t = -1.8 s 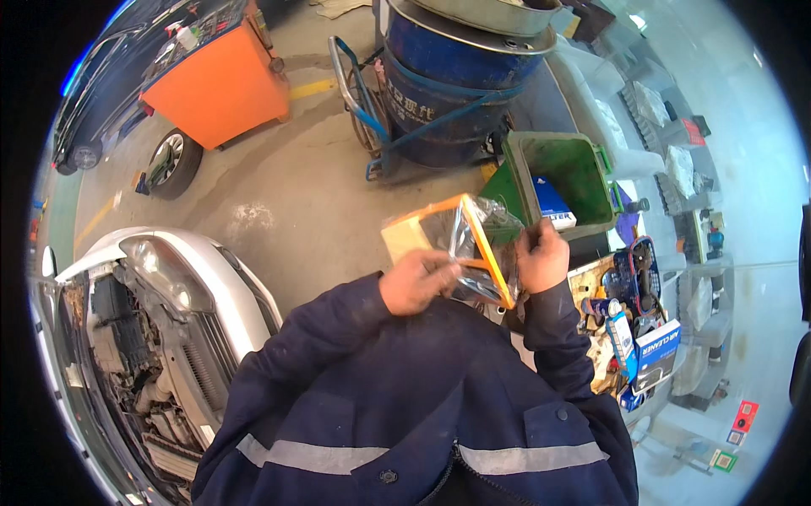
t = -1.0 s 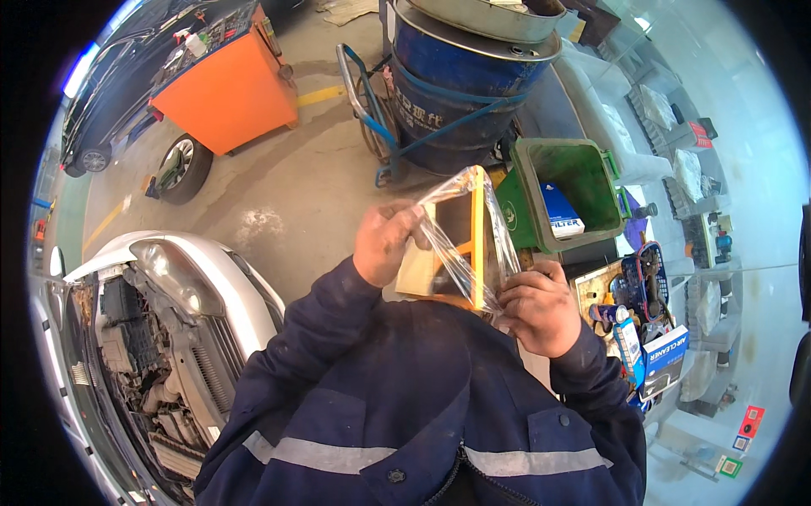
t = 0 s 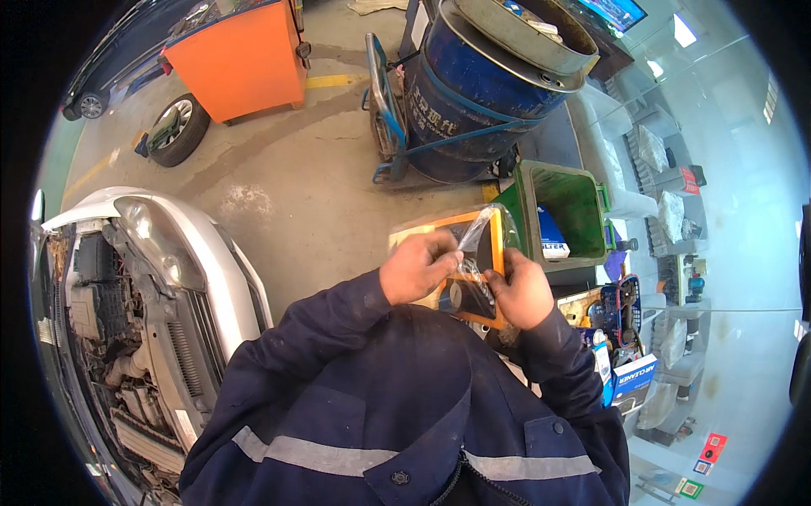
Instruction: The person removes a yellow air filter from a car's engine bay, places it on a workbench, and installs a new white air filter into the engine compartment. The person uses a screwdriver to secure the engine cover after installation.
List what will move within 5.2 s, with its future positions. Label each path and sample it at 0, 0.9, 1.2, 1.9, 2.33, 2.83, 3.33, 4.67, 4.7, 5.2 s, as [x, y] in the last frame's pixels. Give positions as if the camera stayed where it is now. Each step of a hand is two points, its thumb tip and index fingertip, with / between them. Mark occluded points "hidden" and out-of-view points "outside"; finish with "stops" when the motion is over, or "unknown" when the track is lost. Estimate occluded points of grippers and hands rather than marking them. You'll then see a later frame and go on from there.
yellow-framed air filter: [456, 263] [472, 242] [477, 254] [597, 278] [670, 345] [589, 383] [578, 280] [128, 436] [123, 431] [101, 354]
clear plastic bag with blue label: [463, 253] [481, 244] [480, 256] [553, 264] [562, 204] [566, 221] [588, 221] hidden hidden hidden
left hand: [460, 259]/[452, 257] [358, 217]/[384, 219] [359, 223]/[373, 225] [495, 212]/[498, 219] [512, 173]/[509, 180] [545, 189]/[532, 188] [532, 234]/[531, 230] [169, 463]/[161, 447] [163, 458]/[155, 442] [163, 438]/[156, 442]
right hand: [489, 274]/[499, 262] [577, 282]/[578, 260] [583, 295]/[588, 272] [671, 330]/[672, 315] [693, 409]/[694, 404] [603, 441]/[596, 449] [571, 316]/[578, 313] [161, 441]/[162, 428] [150, 431]/[150, 420] [84, 321]/[89, 325]

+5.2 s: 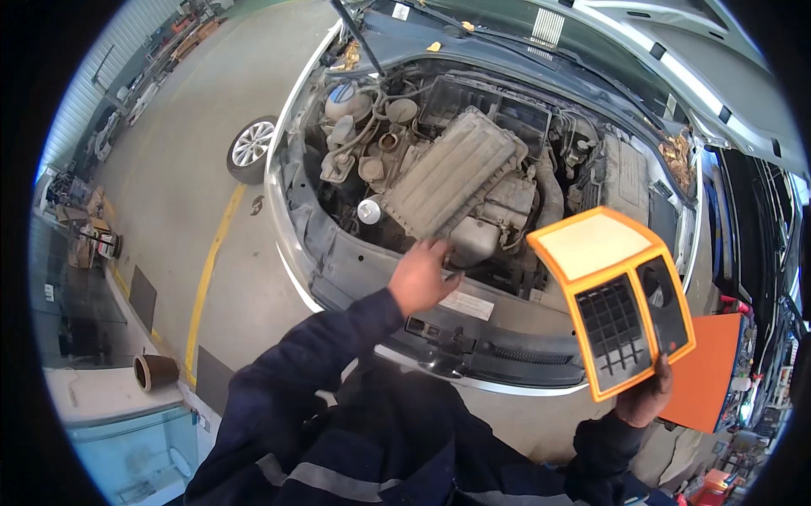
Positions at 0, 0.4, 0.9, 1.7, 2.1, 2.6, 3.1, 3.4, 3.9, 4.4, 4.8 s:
yellow-framed air filter: [616, 293] [644, 254] [624, 184] [526, 95] [495, 99] [486, 115] [479, 109] stops
gray ribbed air filter housing cover: [452, 173] [455, 175] [439, 172] [459, 175] [459, 188] [464, 184] stops
left hand: [458, 277]/[453, 245] [476, 215]/[487, 182] [473, 228]/[496, 202] [471, 161]/[466, 134] [441, 139]/[438, 140] [444, 140]/[443, 140] stops
right hand: [665, 359]/[657, 346] [703, 361]/[695, 339] [706, 276]/[694, 260] [611, 123]/[603, 120] [571, 120]/[565, 120] [554, 122]/[548, 126] [522, 133]/[545, 115] [493, 128]/[512, 103] [490, 114]/[507, 112] [489, 116]/[508, 119] [497, 137]/[511, 113]

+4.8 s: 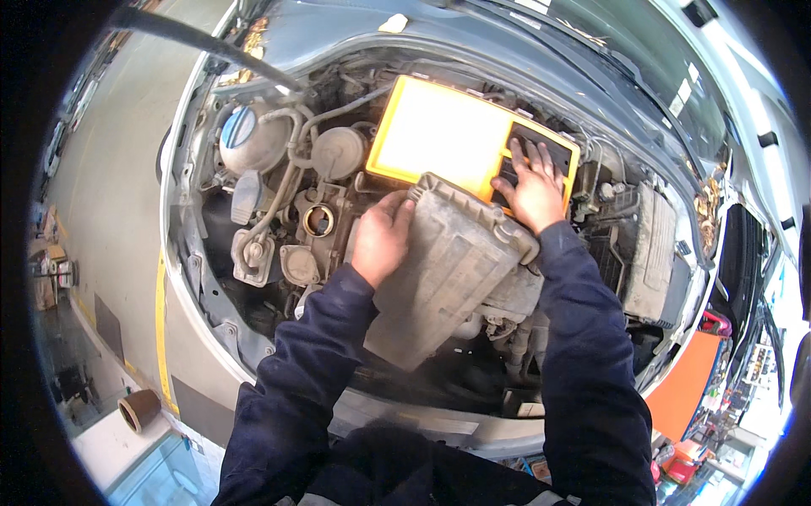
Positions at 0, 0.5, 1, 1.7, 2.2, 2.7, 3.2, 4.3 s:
gray ribbed air filter housing cover: [444, 269] [432, 278] [430, 287] [415, 227] [481, 164] stops
left hand: [409, 203]/[409, 197] [379, 240]/[362, 223] [348, 340]/[354, 342] [275, 230]/[276, 212] [391, 87]/[375, 59] [416, 97]/[387, 77] [400, 167]/[369, 130] [393, 203]/[366, 171]
right hand: [493, 182]/[517, 142] [480, 246]/[500, 206] [485, 228]/[510, 206] [546, 204]/[545, 209] [576, 222]/[566, 223] [556, 224]/[578, 216] [547, 237]/[572, 227] [560, 244]/[574, 231]

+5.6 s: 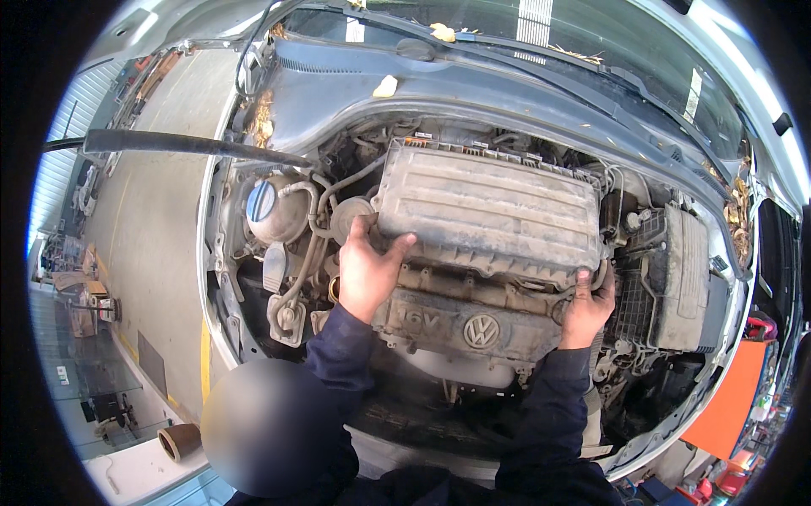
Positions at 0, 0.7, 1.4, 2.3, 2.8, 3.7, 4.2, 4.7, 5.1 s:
left hand: [412, 238]/[379, 217] [409, 229]/[379, 210] [410, 228]/[381, 210] [414, 226]/[379, 202] [416, 232]/[382, 202] [386, 458]/[370, 435] outside outside outside
right hand: [581, 266]/[603, 256] [585, 265]/[603, 257] [578, 264]/[597, 256] [581, 259]/[599, 252] [576, 268]/[602, 254] [515, 443]/[534, 418] outside outside outside

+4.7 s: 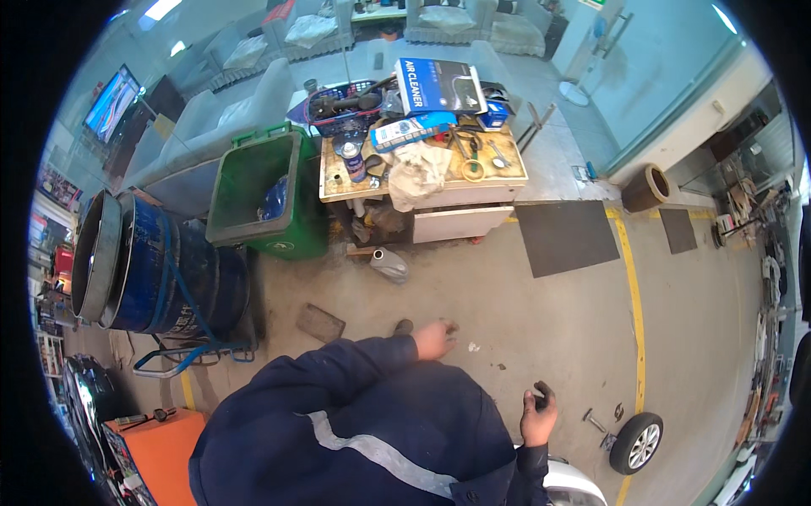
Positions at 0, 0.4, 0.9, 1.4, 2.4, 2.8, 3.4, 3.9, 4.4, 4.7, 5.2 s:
white rag: [416, 175] [416, 175] [431, 151] [433, 152] [440, 151] hidden hidden hidden hidden hidden hidden
left hand: [455, 343]/[453, 329] [430, 215]/[424, 215] [435, 156]/[430, 160] [478, 156]/[473, 161] [434, 145]/[437, 144] [519, 214]/[514, 212] [575, 275]/[572, 270] [660, 386]/[659, 384] [649, 394]/[650, 394] [647, 420]/[648, 417] [646, 444]/[646, 438]
right hand: [530, 394]/[540, 384] [528, 301]/[535, 287] [556, 218]/[554, 211] [477, 165]/[474, 156] [557, 298]/[561, 303] [521, 374]/[516, 384] [564, 416]/[556, 422] [592, 454]/[581, 457] [616, 504]/outside outside outside

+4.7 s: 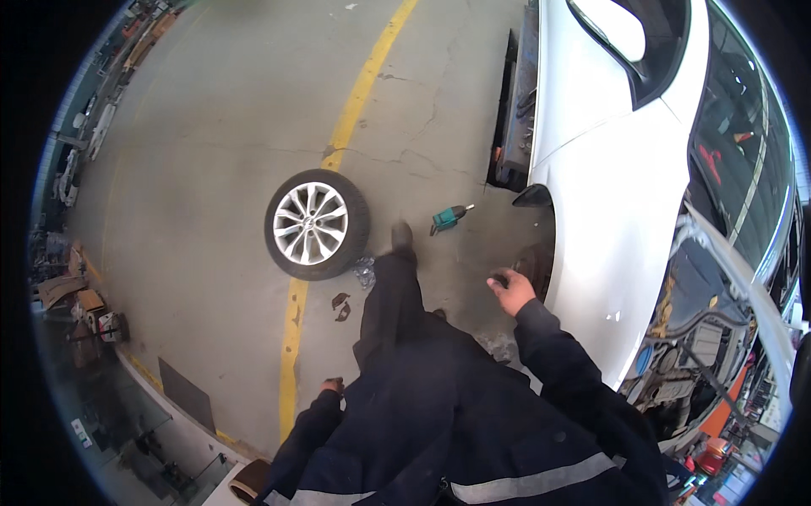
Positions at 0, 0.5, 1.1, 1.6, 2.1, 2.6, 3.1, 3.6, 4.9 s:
green-handled screwdriver: hidden hidden [531, 123] [469, 148] [493, 234] [492, 496] outside outside [698, 455]
left hand: [344, 381]/[343, 388] [331, 307]/[327, 311] [324, 274]/[318, 284] [301, 230]/[298, 233] [495, 185]/[495, 191] [550, 462]/[538, 457] outside outside [674, 347]/[694, 329]
right hand: [490, 282]/[495, 276] [498, 171]/[510, 181] [521, 127]/[532, 135] [468, 148]/[466, 159] [487, 259]/[497, 257] outside/[466, 505] outside outside [702, 463]/[706, 453]

